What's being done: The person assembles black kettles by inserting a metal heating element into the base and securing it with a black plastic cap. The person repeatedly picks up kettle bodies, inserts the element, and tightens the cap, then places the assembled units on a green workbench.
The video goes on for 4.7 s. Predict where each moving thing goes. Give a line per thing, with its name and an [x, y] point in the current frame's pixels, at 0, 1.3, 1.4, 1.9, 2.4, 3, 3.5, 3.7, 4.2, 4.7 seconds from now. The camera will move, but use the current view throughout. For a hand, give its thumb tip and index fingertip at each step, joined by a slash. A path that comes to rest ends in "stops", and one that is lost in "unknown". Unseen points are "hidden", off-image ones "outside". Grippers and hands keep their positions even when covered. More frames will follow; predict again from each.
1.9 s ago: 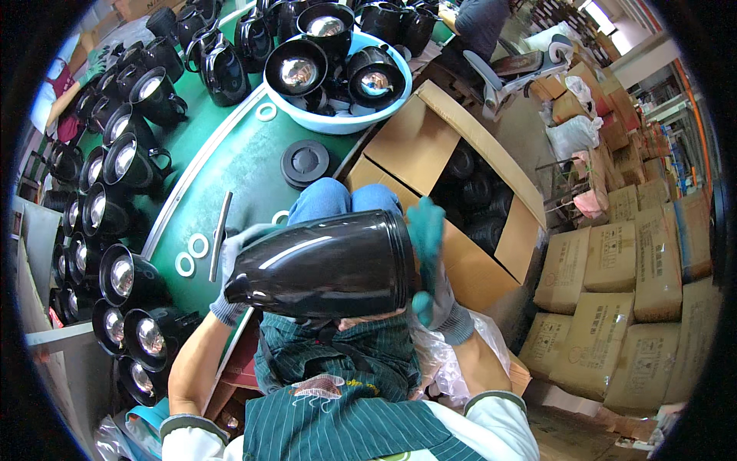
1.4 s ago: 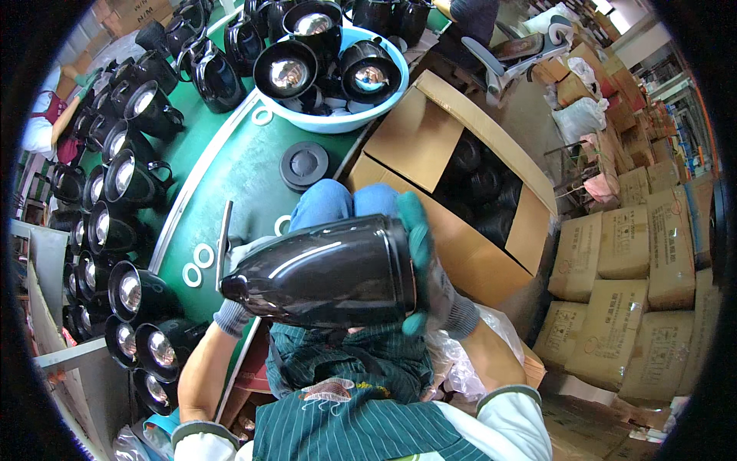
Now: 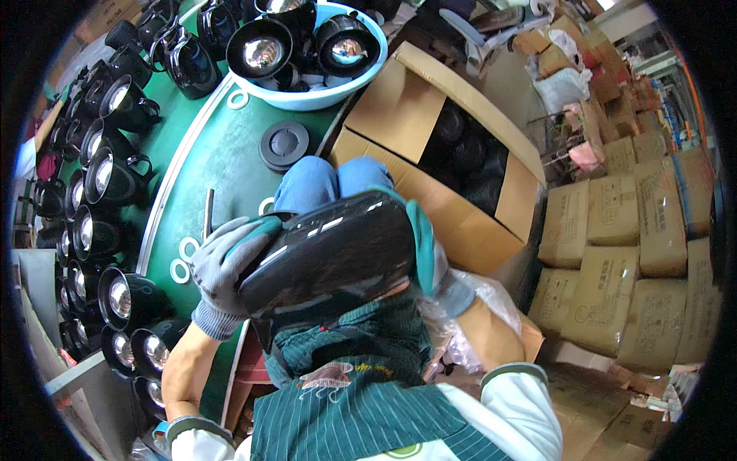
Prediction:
black kettle body: [326, 259] [318, 227] [316, 226] [326, 221] [306, 230] [295, 368] [317, 232] [307, 228] [302, 225] [314, 234]
round black base cap: [405, 230] [408, 217] [406, 215] [392, 204] [380, 213] [397, 217] [406, 218] [396, 214] [413, 208] [409, 225]
left hand: [280, 264]/[266, 220] [209, 238]/[210, 200] [197, 235]/[211, 205] [245, 230]/[269, 207] [225, 251]/[247, 217] [340, 263]/[365, 251] [228, 235]/[254, 205] [220, 239]/[242, 196] [215, 254]/[223, 193] [215, 219]/[237, 193]
right hand: [401, 221]/[373, 203] [414, 185]/[380, 166] [413, 193]/[392, 159] [390, 202]/[387, 158] [369, 235]/[389, 144] [326, 401]/[272, 393] [406, 204]/[405, 166] [394, 190]/[387, 146] [398, 181]/[368, 159] [416, 236]/[370, 171]

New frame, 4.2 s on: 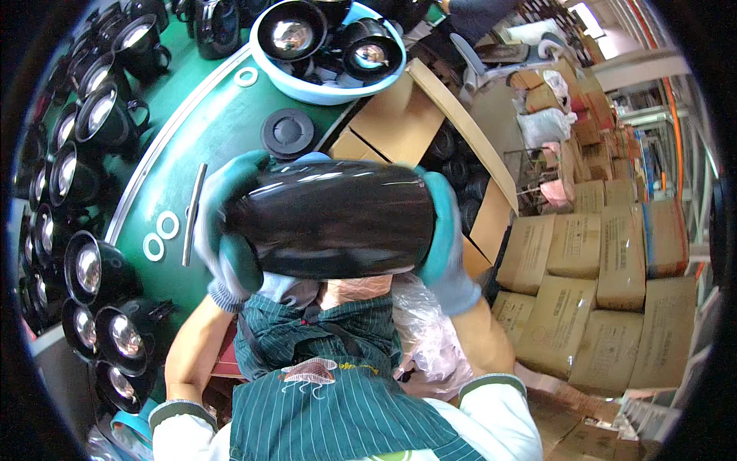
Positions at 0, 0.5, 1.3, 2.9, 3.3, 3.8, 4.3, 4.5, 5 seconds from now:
black kettle body: [328, 219] [330, 231] [343, 249] [396, 288] [380, 242] [327, 283] [327, 307] [322, 313] [315, 318]
metal T-handle wrench: [193, 213] [193, 213] [193, 213] [193, 213] [193, 213] [193, 213] [193, 213] [190, 209] [343, 229]
round black base cap: [431, 219] [430, 235] hidden hidden hidden [333, 245] [330, 262] [325, 264] [317, 285]
left hand: [232, 236]/[244, 170] [220, 197]/[245, 173] [297, 299]/[300, 200] [414, 373]/[419, 201] [333, 329]/[331, 275] [318, 297]/[313, 238] [279, 262]/[265, 220] [202, 231]/[173, 208] [314, 267]/[329, 218]
right hand: [424, 193]/[393, 166] [443, 245]/[397, 178] [395, 220]/[354, 202] [410, 271]/[384, 218] [479, 215]/[436, 159] [343, 266]/[321, 217] [359, 274]/[345, 242] [367, 281]/[343, 247] [402, 191]/[363, 179]

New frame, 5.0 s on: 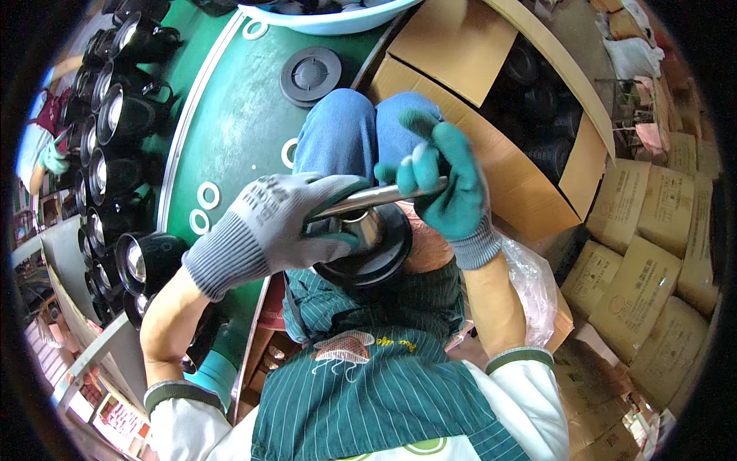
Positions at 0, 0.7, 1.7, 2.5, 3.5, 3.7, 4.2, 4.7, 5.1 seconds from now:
metal T-handle wrench: [363, 204] [360, 229] [347, 214] [363, 226] [369, 253] [367, 226] [382, 230] [365, 243] [373, 258]
left hand: [335, 249]/[354, 182] [320, 221]/[330, 183] [429, 157]/[440, 121] [372, 230]/[300, 177] [350, 280]/[374, 214] [351, 259]/[353, 186] [375, 247]/[383, 207] [369, 265]/[371, 223] [372, 251]/[383, 220]
right hand: [454, 140]/[397, 123] [454, 151]/[438, 224] [322, 348]/[328, 324] [401, 157]/[349, 168] [450, 218]/[439, 241] [456, 159]/[437, 192] [473, 227]/[463, 264] [414, 328]/[435, 297] [385, 345]/[384, 335]

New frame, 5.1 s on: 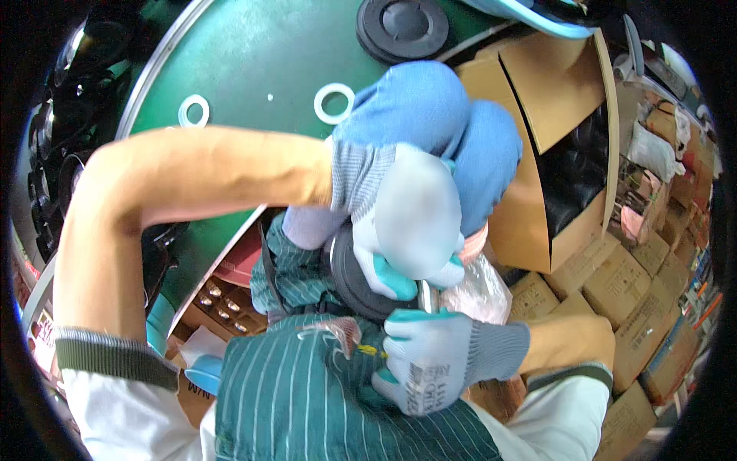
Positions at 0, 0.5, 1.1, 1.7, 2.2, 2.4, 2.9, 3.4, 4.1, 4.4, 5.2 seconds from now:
black kettle body: [351, 297] [351, 297] [465, 249] hidden hidden hidden hidden hidden hidden hidden hidden
black kettle body: hidden hidden outside outside outside outside [638, 75] [385, 285] [218, 131] [254, 127] [345, 215]
metal T-handle wrench: [427, 295] [334, 34] [241, 103] stops
left hand: [414, 275]/[440, 247] [326, 74]/[313, 25] [289, 260]/[287, 244] unknown
right hand: [396, 368]/[400, 361] [415, 351]/[446, 332] [541, 304]/[549, 240] [458, 110]/[390, 85] [468, 90]/[446, 60] [595, 10]/[632, 13] unknown

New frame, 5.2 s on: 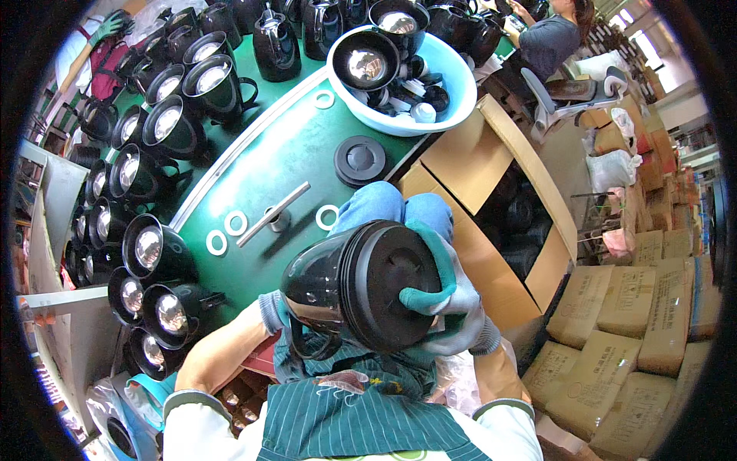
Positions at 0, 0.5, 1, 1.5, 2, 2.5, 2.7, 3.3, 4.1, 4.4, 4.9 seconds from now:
black kettle body: [340, 288] [343, 274] [346, 247] [348, 253] [342, 266] [355, 270] [365, 276] [420, 286] [452, 279] [450, 278] [439, 284]
round black base cap: [397, 286] [429, 285] [424, 247] [432, 249] [421, 270] [434, 275] [443, 283] hidden hidden hidden hidden
left hand: [347, 317]/[361, 275] [314, 260]/[322, 230] [305, 241]/[306, 210] [307, 246]/[309, 213] [295, 249]/[312, 222] [309, 251]/[312, 224] [312, 254]/[302, 226] [391, 291]/[418, 220] [434, 360]/[445, 297] [450, 343]/[438, 301] [388, 334]/[376, 301]
right hand: [411, 352]/[406, 294] [409, 316]/[433, 241] [442, 284]/[441, 221] [409, 266]/[428, 219] [411, 294]/[423, 230] [425, 345]/[451, 238] [446, 338]/[463, 242] [443, 287]/[467, 252] [440, 271]/[441, 240] [445, 299]/[443, 273] [517, 283]/[506, 254]

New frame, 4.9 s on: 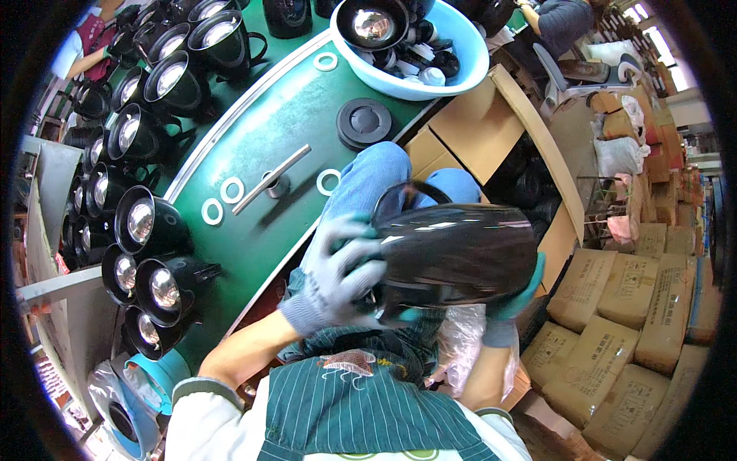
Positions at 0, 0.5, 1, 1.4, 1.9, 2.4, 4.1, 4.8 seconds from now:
black kettle body: [451, 254] [406, 277] [380, 293] [380, 293] [380, 293] [377, 294] outside outside
metal T-handle wrench: [273, 180] [292, 160] [460, 221] [464, 230] [431, 211] [274, 146] [212, 97] [212, 97]
round black base cap: hidden [407, 240] [385, 266] [385, 266] [385, 266] [394, 259] hidden hidden
left hand: [394, 307]/[382, 271] [281, 178]/[275, 157] [404, 267]/[422, 219] [382, 221]/[400, 206] [455, 192]/[456, 198] [280, 175]/[266, 158] [313, 9]/outside outside
right hand: [530, 257]/[519, 226] [454, 244]/[449, 202] [486, 190]/[449, 165] [493, 248]/[454, 275] [386, 345]/[393, 327] [387, 319]/[407, 251] [241, 304]/[220, 275] [195, 288]/[181, 278]

